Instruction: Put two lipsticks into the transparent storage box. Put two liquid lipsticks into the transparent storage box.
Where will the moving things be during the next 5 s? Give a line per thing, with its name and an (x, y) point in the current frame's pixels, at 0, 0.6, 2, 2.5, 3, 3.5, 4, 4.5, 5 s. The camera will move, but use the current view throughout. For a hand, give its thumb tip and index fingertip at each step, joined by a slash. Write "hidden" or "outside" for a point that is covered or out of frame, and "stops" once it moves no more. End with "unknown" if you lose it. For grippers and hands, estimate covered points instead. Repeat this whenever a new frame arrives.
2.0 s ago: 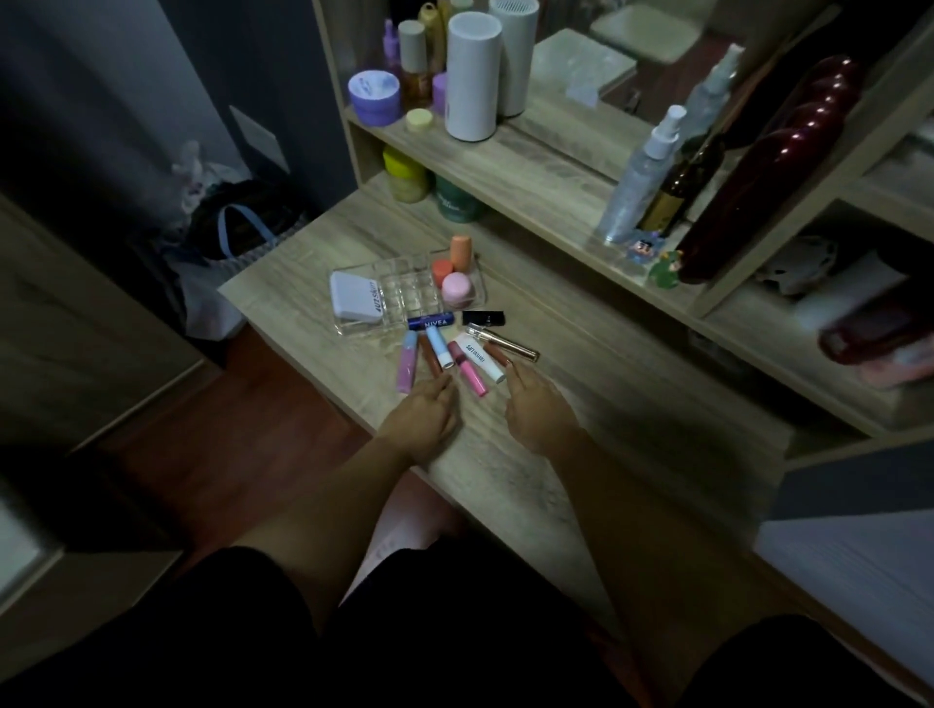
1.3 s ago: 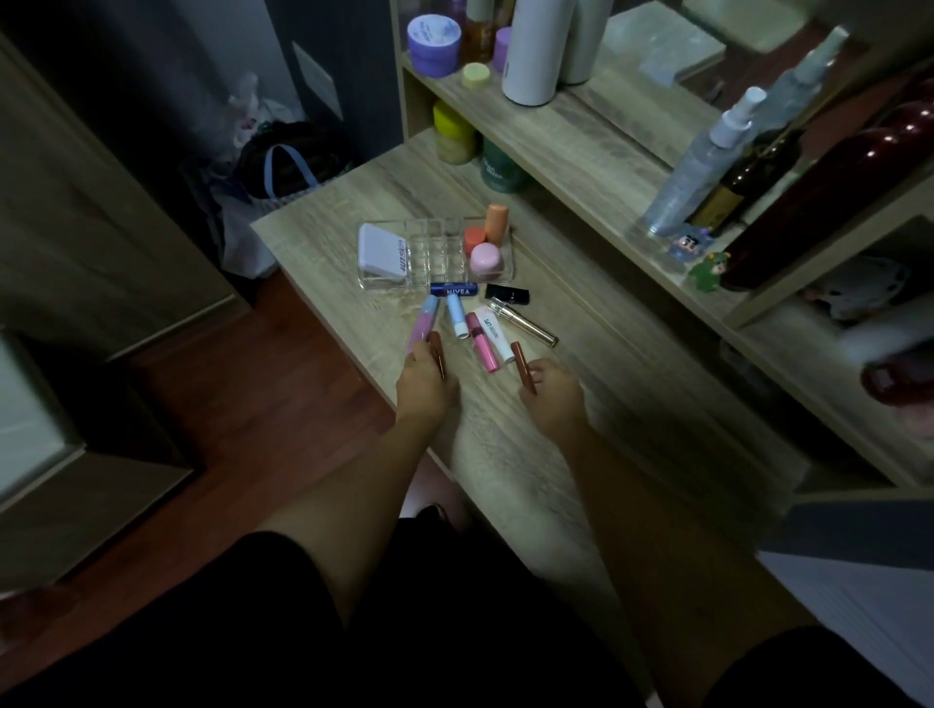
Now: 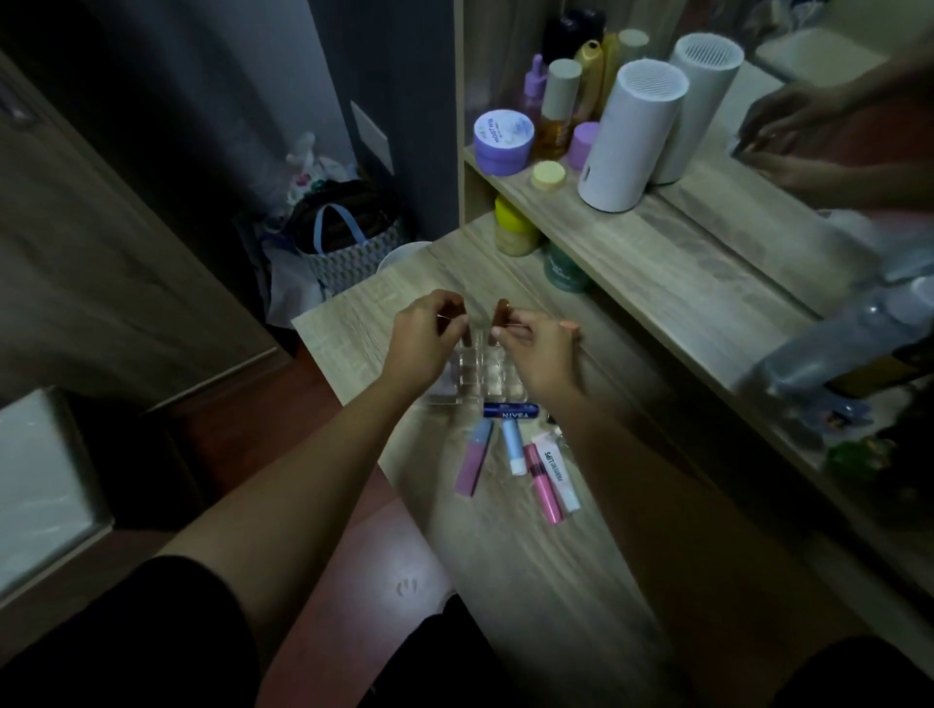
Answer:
purple and blue liquid lipstick: (473, 457) (473, 457) (476, 457) (482, 452) (464, 382) (457, 348) (468, 353) stops
gold and silver liquid lipstick: hidden hidden (579, 452) (579, 454) (565, 373) (529, 330) (521, 334) (516, 325) (515, 323)
left hand: (462, 317)/(459, 305) (469, 335)/(467, 320) (478, 488)/(466, 453) (486, 475)/(463, 445) (465, 380)/(465, 370) (462, 355)/(461, 340) (469, 366)/(464, 352) (469, 362)/(461, 340) (472, 408)/(462, 388)
right hand: (497, 334)/(501, 313) (489, 348)/(496, 326) (597, 477)/(597, 450) (589, 469)/(587, 442) (556, 380)/(561, 352) (531, 346)/(533, 332) (523, 344)/(524, 326) (521, 341)/(522, 325) (557, 381)/(555, 355)

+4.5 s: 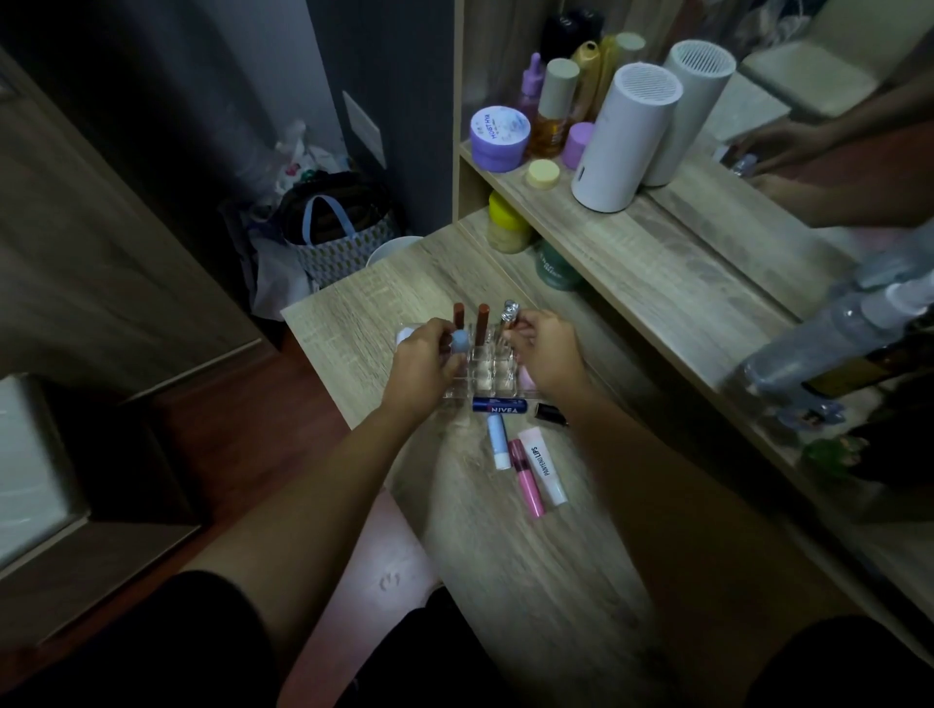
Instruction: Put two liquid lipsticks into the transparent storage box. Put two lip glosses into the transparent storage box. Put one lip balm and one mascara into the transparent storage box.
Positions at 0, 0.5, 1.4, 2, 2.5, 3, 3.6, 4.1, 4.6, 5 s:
pink lip gloss: (527, 479) (527, 479) (522, 492) (472, 396) (476, 341) stops
white lip gloss tube: (541, 466) (541, 466) (553, 502) (552, 402) (514, 351) (508, 354) (507, 347) stops
light blue lip balm: (498, 441) (498, 441) (498, 441) (498, 441) (498, 441) (498, 441) (498, 441) (499, 438) (482, 453) (470, 446)
dark blue Nivea lip balm: (499, 404) (499, 404) (499, 404) (499, 404) (499, 404) (499, 404) (499, 404) (493, 405) (495, 408) (503, 430)
left hand: (460, 354)/(452, 333) (461, 400)/(452, 380) (537, 518)/(512, 503) (488, 411)/(469, 400) (483, 346)/(475, 331) (484, 352)/(465, 346) (474, 350)/(459, 335) (502, 471)/(510, 448) (469, 472)/(470, 457) (465, 457)/(450, 430)
right hand: (510, 335)/(512, 320) (546, 376)/(544, 350) (549, 513)/(558, 492) (554, 411)/(556, 391) (525, 357)/(527, 339) (521, 362)/(521, 348) (519, 363)/(519, 346) (521, 418)/(505, 397) (518, 426)/(508, 398) (515, 445)/(515, 420)

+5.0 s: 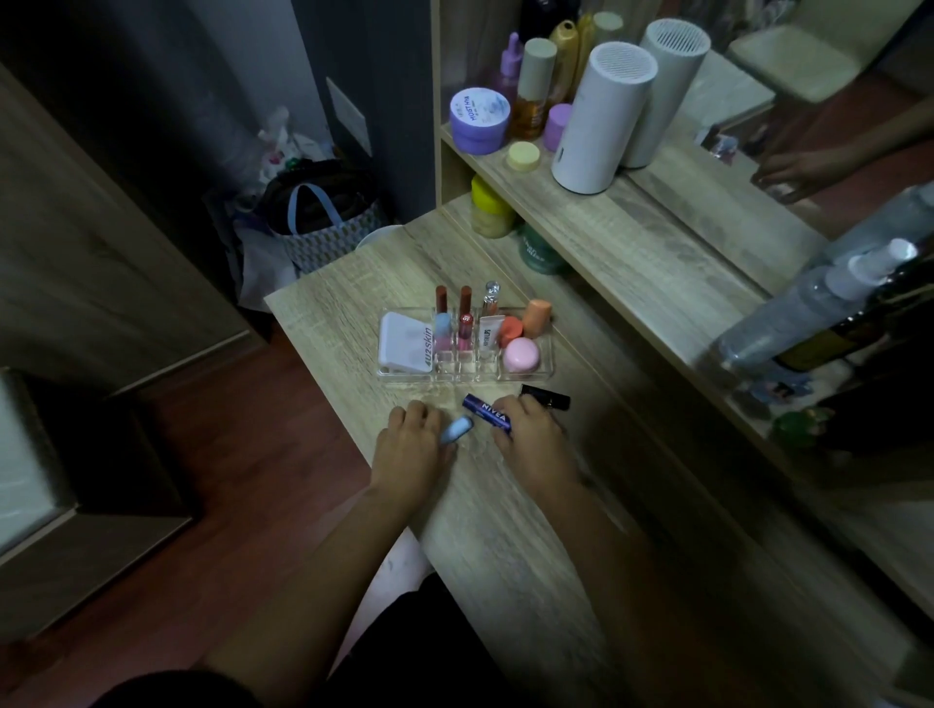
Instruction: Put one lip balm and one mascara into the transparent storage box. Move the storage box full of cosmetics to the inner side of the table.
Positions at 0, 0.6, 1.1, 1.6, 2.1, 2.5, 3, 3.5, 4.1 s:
light blue lip balm: (455, 429) (431, 347) (443, 358) stops
dark blue Nivea lip balm: (487, 413) (478, 354) (470, 357) stops
black cosmetic tube: (546, 397) (546, 397) (546, 397) (537, 393) (523, 389) (502, 342) (488, 354) stops
left hand: (450, 439)/(435, 413) (440, 357)/(433, 344) (444, 364)/(439, 354) (443, 397)/(437, 389) (465, 463)/(467, 418) (461, 466)/(468, 418) (462, 468)/(467, 420) (462, 468)/(467, 419) (416, 389)/(375, 356)
right hand: (500, 427)/(499, 402) (478, 366)/(490, 342) (470, 369)/(477, 342) (528, 405)/(541, 386) (524, 395)/(532, 373) (503, 355)/(512, 333) (495, 370)/(501, 345) (498, 371)/(503, 345) (505, 396)/(550, 350)

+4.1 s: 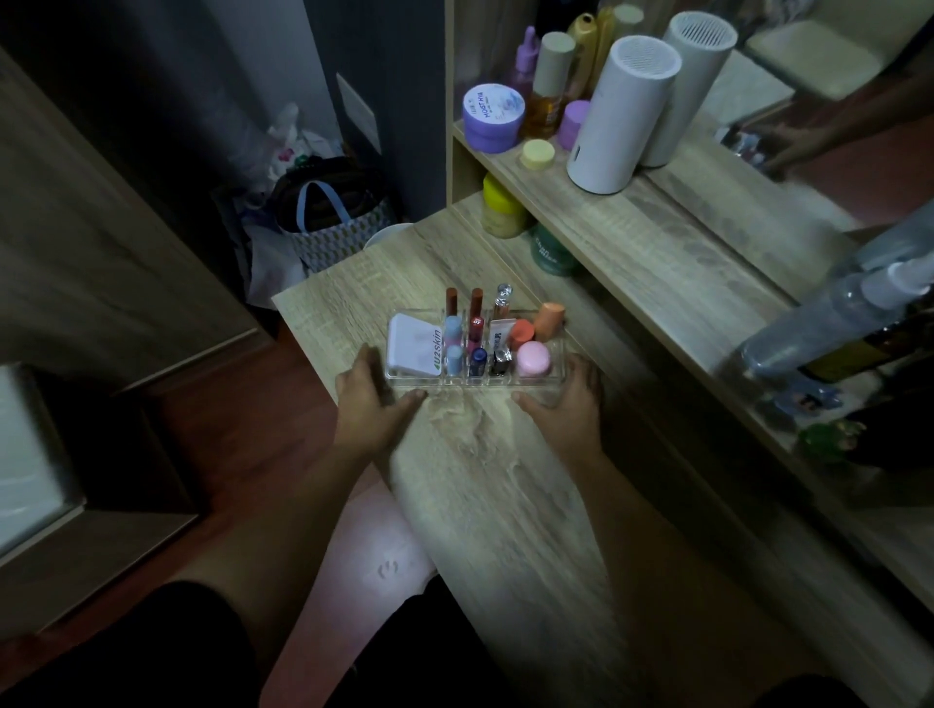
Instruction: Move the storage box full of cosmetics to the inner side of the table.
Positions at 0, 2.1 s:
slim brown lipstick: (451, 302) (746, 498)
slim brown lipstick: (476, 302) (768, 522)
purple and blue liquid lipstick: (452, 327) (719, 515)
gold and silver liquid lipstick: (502, 301) (797, 548)
pink lip gloss: (476, 330) (738, 537)
white lip gloss tube: (501, 331) (754, 562)
light blue lip balm: (454, 359) (686, 536)
dark blue Nivea lip balm: (477, 361) (702, 553)
black cosmetic tube: (501, 361) (716, 570)
transparent storage box: (476, 352) (716, 551)
left hand: (424, 393)/(382, 359) (636, 519)/(670, 450)
right hand: (516, 401)/(562, 355) (724, 627)/(791, 625)

